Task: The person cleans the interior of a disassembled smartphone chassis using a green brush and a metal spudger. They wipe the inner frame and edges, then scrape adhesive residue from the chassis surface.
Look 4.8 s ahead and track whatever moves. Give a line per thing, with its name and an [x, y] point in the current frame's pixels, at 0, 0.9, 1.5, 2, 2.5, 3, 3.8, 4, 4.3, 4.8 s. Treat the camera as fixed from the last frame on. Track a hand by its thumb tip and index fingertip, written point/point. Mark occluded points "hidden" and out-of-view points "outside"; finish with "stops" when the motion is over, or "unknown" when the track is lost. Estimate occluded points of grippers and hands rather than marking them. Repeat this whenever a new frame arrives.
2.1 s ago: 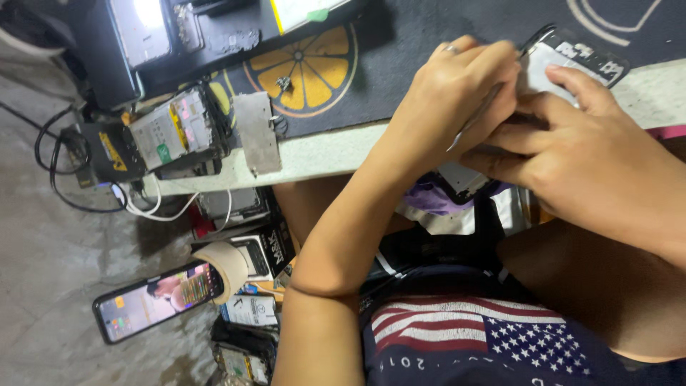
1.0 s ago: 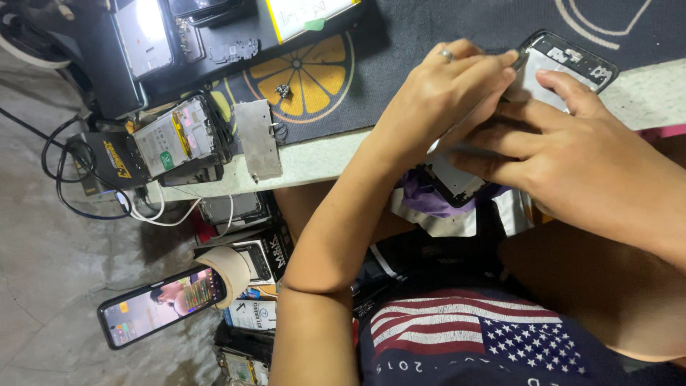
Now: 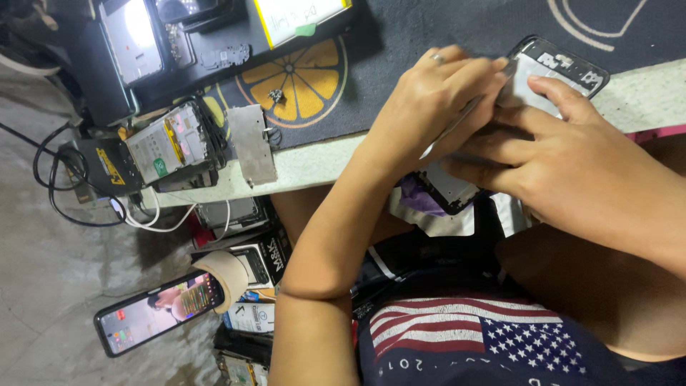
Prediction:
metal spudger: [466, 113] [475, 102] [478, 107] [474, 106] [458, 124] [465, 111] [426, 144] [386, 188] [356, 187] [392, 196]
left hand: [497, 94]/[500, 73] [497, 92]/[499, 74] [498, 96]/[505, 70] [501, 89]/[512, 62] [483, 104]/[488, 89] [489, 95]/[497, 74] [451, 126]/[449, 120] [410, 168]/[404, 169] [389, 166]/[392, 150] [414, 178]/[415, 162]
right hand: [514, 183]/[458, 164] [508, 185]/[458, 168] [505, 188]/[455, 169] [517, 187]/[459, 167] [516, 182]/[462, 168] [512, 183]/[460, 165] [513, 171]/[458, 157] [511, 173]/[450, 153] [520, 171]/[447, 149] [508, 173]/[450, 155]

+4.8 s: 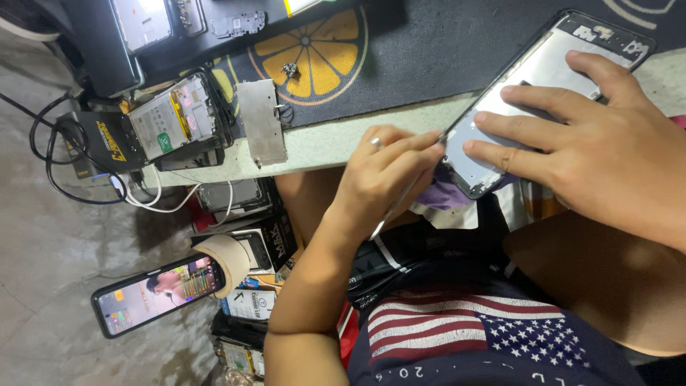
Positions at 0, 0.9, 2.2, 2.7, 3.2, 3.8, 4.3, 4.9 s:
metal spudger: [408, 187] [383, 156] [407, 174] [414, 172] [409, 178] [439, 149] [373, 171] [394, 177]
black phone chassis with silver inner plate: [540, 102] [548, 85] [562, 81] [567, 79] [559, 82] [561, 82] [545, 88] [553, 86]
left hand: [432, 168]/[436, 151] [424, 131]/[419, 110] [436, 146]/[432, 144] [440, 147]/[435, 145] [444, 139]/[435, 143] [467, 120]/[459, 122] [416, 149]/[409, 140] [426, 156]/[417, 154]
right hand: [532, 166]/[472, 145] [538, 138]/[486, 115] [539, 139]/[494, 117] [551, 136]/[498, 117] [548, 141]/[496, 119] [547, 135]/[491, 118] [540, 142]/[484, 126] [548, 145]/[486, 126]

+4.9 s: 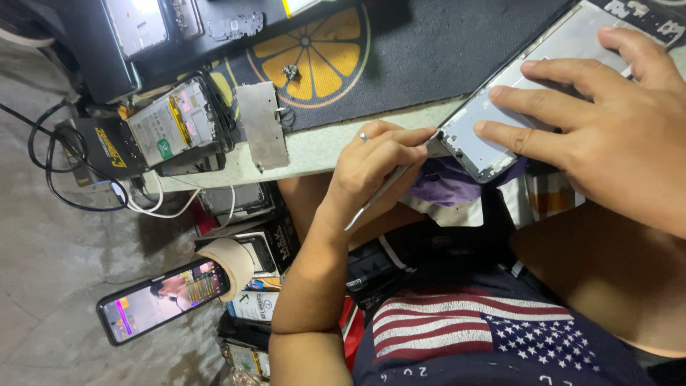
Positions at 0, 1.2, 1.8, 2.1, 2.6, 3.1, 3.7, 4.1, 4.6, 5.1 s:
metal spudger: [392, 179] [407, 180] [415, 170] [414, 172] [407, 173] [402, 178] [418, 164] [420, 162] [376, 179] [393, 179]
left hand: [425, 156]/[416, 155] [434, 148]/[422, 156] [437, 144]/[432, 148] [434, 147]/[429, 150] [432, 148]/[428, 150] [429, 148]/[422, 152] [434, 145]/[438, 141] [441, 141]/[444, 135] [420, 157]/[406, 153] [430, 159]/[421, 157]

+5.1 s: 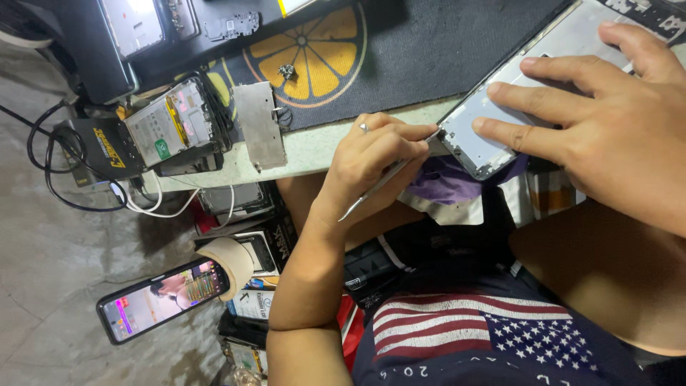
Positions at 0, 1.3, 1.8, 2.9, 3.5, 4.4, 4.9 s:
metal spudger: [389, 175] [391, 174] [411, 185] [417, 167] [433, 150] [399, 192] [399, 195]
black phone chassis with silver inner plate: [554, 78] [557, 76] [558, 74] [566, 65] [564, 64] [533, 93] [536, 95]
left hand: [426, 154]/[417, 152] [423, 148]/[415, 146] [435, 155]/[430, 148] [443, 132]/[438, 131] [455, 117]/[457, 110] [428, 164]/[425, 159] [429, 168]/[424, 164]
right hand: [554, 136]/[487, 117] [547, 133]/[489, 118] [554, 138]/[489, 116] [571, 142]/[495, 110] [552, 127]/[491, 116] [538, 154]/[475, 142] [546, 155]/[474, 144]

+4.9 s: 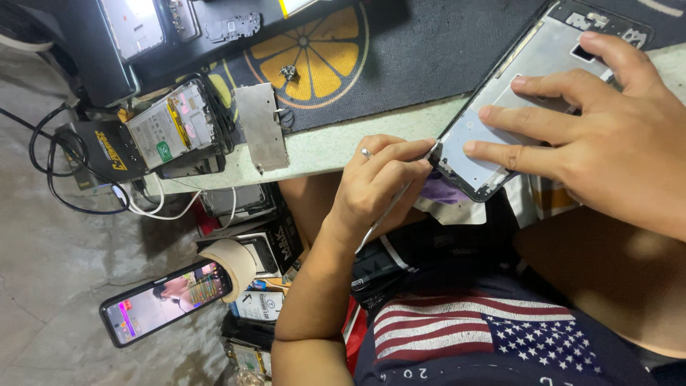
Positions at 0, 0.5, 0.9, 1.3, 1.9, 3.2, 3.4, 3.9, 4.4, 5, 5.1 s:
metal spudger: [398, 197] [410, 201] [417, 194] [421, 182] [428, 173] [436, 151] [445, 142] [419, 137] [424, 141] [457, 129] [453, 139]
left hand: [427, 171]/[422, 167] [435, 165]/[433, 161] [443, 153]/[434, 158] [447, 144]/[440, 145] [452, 138]/[448, 133] [463, 111]/[466, 99] [471, 104]/[473, 88] [464, 103]/[456, 104] [464, 115]/[456, 111] [482, 103]/[486, 90] [476, 108]/[480, 93]
right hand: [544, 158]/[473, 147] [539, 160]/[473, 150] [533, 158]/[473, 145] [535, 156]/[475, 141] [532, 154]/[481, 140] [526, 152]/[499, 136] [528, 154]/[506, 142] [539, 160]/[498, 137] [539, 158]/[498, 136] [539, 157]/[510, 141] [540, 157]/[509, 137]

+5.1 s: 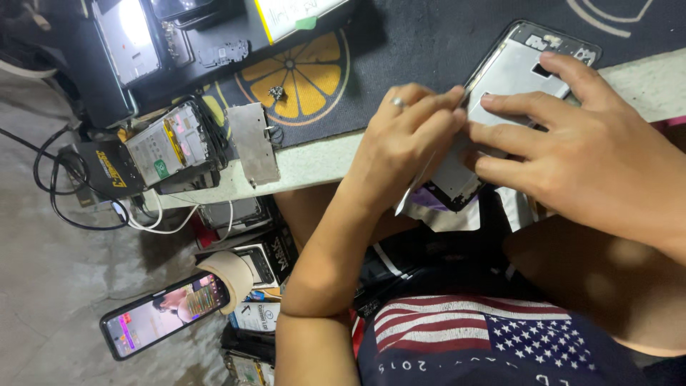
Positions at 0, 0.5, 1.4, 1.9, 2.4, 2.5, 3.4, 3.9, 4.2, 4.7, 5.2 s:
metal spudger: [432, 154] [403, 159] [426, 161] [442, 140] [436, 144] [431, 154] [431, 138] [409, 138] [410, 139] [415, 147] [416, 145]
left hand: [451, 126]/[454, 112] [439, 136]/[433, 131] [452, 127]/[454, 114] [462, 118]/[463, 105] [462, 112]/[460, 107] [460, 115]/[457, 112] [457, 106]/[461, 98] [446, 112]/[441, 105] [449, 114]/[445, 108] [450, 116]/[440, 116] [452, 114]/[444, 114]
right hand: [514, 169]/[484, 150] [512, 168]/[474, 151] [514, 173]/[489, 161] [514, 170]/[492, 161] [514, 171]/[491, 161] [514, 173]/[491, 162] [514, 174]/[490, 162] [513, 177]/[480, 159] stops

